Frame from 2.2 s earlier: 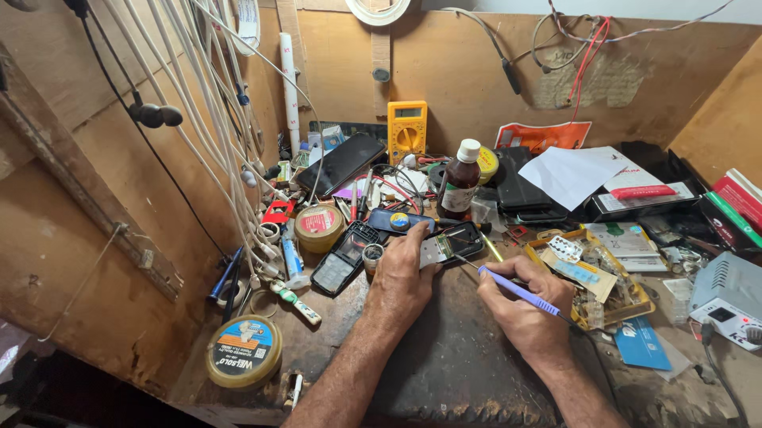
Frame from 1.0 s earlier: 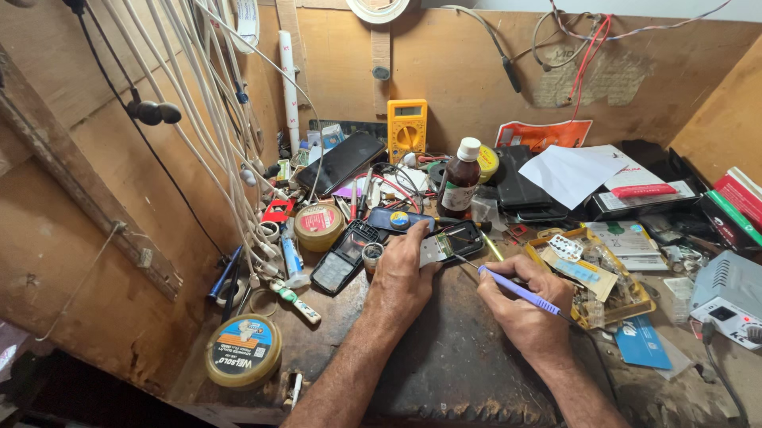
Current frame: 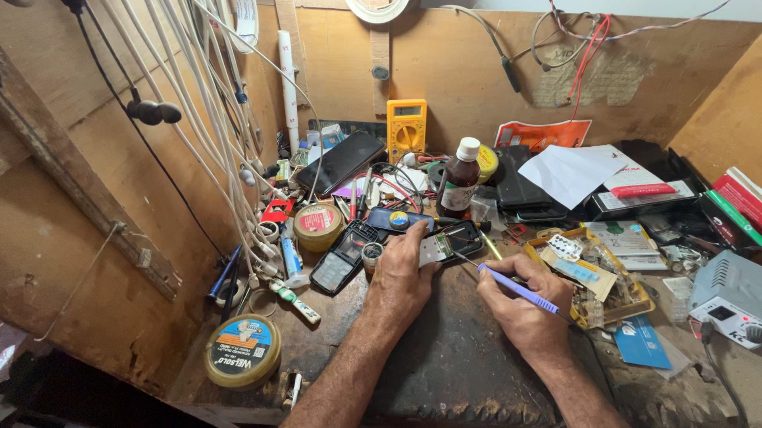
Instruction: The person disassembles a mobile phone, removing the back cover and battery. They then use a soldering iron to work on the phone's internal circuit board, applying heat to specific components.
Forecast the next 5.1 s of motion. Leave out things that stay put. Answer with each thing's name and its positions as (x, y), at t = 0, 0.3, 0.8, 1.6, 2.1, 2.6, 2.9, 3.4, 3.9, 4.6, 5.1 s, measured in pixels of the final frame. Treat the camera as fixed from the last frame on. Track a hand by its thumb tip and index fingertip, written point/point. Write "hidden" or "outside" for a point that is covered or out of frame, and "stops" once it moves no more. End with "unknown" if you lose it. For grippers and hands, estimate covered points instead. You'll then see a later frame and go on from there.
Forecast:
right hand: (483, 272)/(491, 267) (484, 272)/(492, 267) (483, 273)/(491, 267) (481, 273)/(488, 267) (481, 272)/(487, 263) (481, 270)/(485, 261) (479, 269)/(485, 260) (480, 270)/(483, 260) stops

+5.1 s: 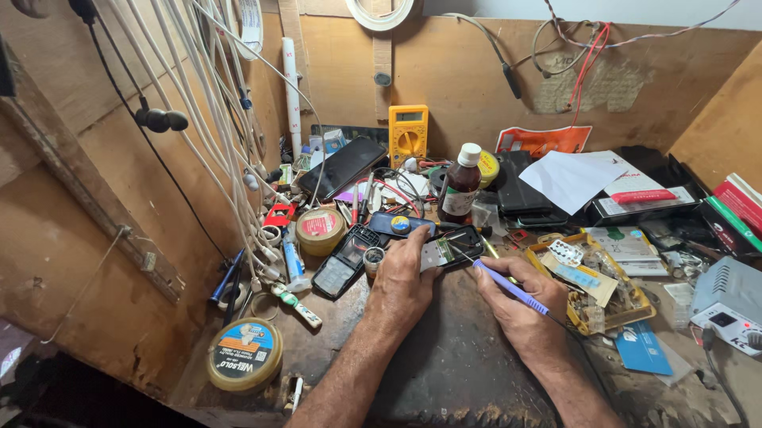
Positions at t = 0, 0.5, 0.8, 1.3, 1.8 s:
purple-handled soldering iron: (501, 281) (508, 279) (511, 278) (512, 281) (616, 263)
opened black phone with exposed circuit board: (451, 248) (452, 248) (452, 250) (454, 249) (434, 261)
left hand: (436, 270)/(426, 226) (435, 271)/(425, 226) (436, 272)/(426, 224) (443, 263)/(431, 230) (530, 252)/(518, 195)
right hand: (478, 274)/(480, 261) (485, 268)/(489, 257) (490, 266)/(494, 256) (488, 266)/(492, 256) (576, 254)/(581, 238)

